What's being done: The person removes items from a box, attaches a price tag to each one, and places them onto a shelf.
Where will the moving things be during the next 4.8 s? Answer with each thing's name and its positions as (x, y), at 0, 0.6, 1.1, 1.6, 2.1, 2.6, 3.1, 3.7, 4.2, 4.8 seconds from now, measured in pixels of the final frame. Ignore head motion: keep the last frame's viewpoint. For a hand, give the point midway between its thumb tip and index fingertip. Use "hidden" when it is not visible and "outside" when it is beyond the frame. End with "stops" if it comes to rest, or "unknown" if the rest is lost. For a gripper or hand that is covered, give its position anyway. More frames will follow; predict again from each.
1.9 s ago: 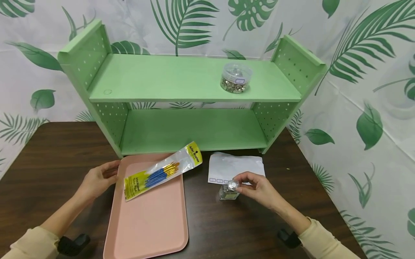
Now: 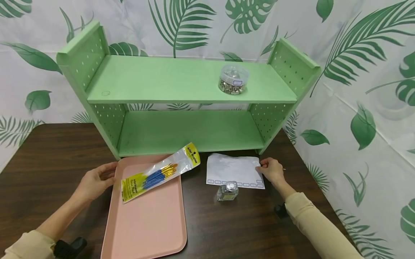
white sheet of price labels: (235, 171) (236, 175) (236, 174) (237, 174) (238, 173) (237, 163) (233, 149) (222, 139) (211, 141) (210, 143)
small blue-bordered price sticker: (259, 181) (262, 182) (261, 183) (262, 183) (262, 182) (260, 174) (258, 164) (244, 159) (234, 162) (231, 164)
left hand: (120, 171) (119, 167) (177, 164) (210, 168) (214, 167) (211, 155) (203, 149) (224, 163) (233, 161) (231, 163)
right hand: (261, 167) (261, 166) (262, 166) (263, 166) (265, 165) (266, 157) (264, 148) (255, 143) (245, 145) (243, 148)

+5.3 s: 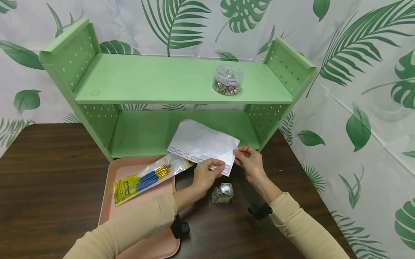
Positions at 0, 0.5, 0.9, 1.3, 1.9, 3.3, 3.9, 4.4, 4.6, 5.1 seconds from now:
white sheet of price labels: (204, 145) (217, 149) (230, 166) (234, 169) stops
small blue-bordered price sticker: (226, 167) (223, 172) (213, 169) (212, 166) (212, 167) (224, 198) (224, 198) (224, 194) stops
left hand: (226, 166) (223, 171) (212, 170) (211, 166) (211, 166) (222, 198) stops
right hand: (237, 151) (247, 152) (258, 161) (261, 163) (261, 159) (231, 199) (231, 199) (231, 197) (231, 197) (232, 193)

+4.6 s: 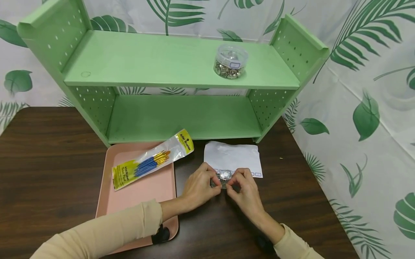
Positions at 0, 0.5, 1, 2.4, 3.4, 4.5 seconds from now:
clear glass perfume bottle: (224, 180) (224, 180) (224, 179) (223, 181) (222, 182) (203, 150)
small blue-bordered price sticker: (224, 183) (223, 183) (223, 181) (222, 182) hidden (203, 151)
left hand: (221, 187) (221, 187) (220, 185) (222, 179) (223, 181) (202, 147)
right hand: (231, 186) (232, 182) (231, 179) (253, 158) (287, 104) (286, 104)

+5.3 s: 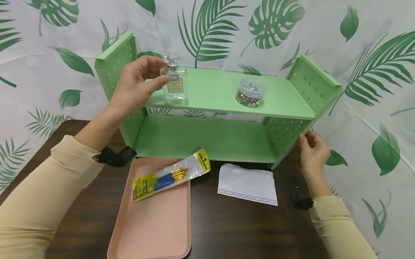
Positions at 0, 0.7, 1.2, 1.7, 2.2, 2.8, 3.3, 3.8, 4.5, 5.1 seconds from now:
small blue-bordered price sticker: (173, 77) (165, 76) stops
left hand: (171, 73) (163, 70) (163, 71) (162, 71) (157, 70) (139, 80) (113, 111) (120, 122) (125, 124) (125, 124)

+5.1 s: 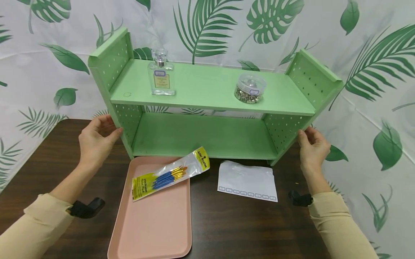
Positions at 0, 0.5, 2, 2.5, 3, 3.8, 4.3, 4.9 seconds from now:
pack of blue paintbrushes: (171, 175) (171, 175) (171, 175) (171, 175) (169, 177) (181, 184) (213, 196) (240, 210)
left hand: (121, 123) (121, 123) (129, 172) stops
right hand: (302, 129) (302, 128) (306, 137) (221, 164) (197, 175) (204, 185) (238, 208) (261, 219)

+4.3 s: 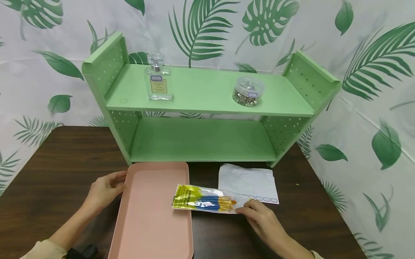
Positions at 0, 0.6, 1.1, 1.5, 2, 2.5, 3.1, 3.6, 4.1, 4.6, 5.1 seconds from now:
pack of blue paintbrushes: (214, 201) (241, 215) stops
left hand: (128, 178) (129, 179) (130, 178) (130, 178) (130, 178) (129, 179) (129, 178) (130, 178) (128, 176) (188, 176) (219, 187)
right hand: (240, 213) (264, 223) (268, 228) (266, 229) (276, 195) (279, 179) (276, 180) stops

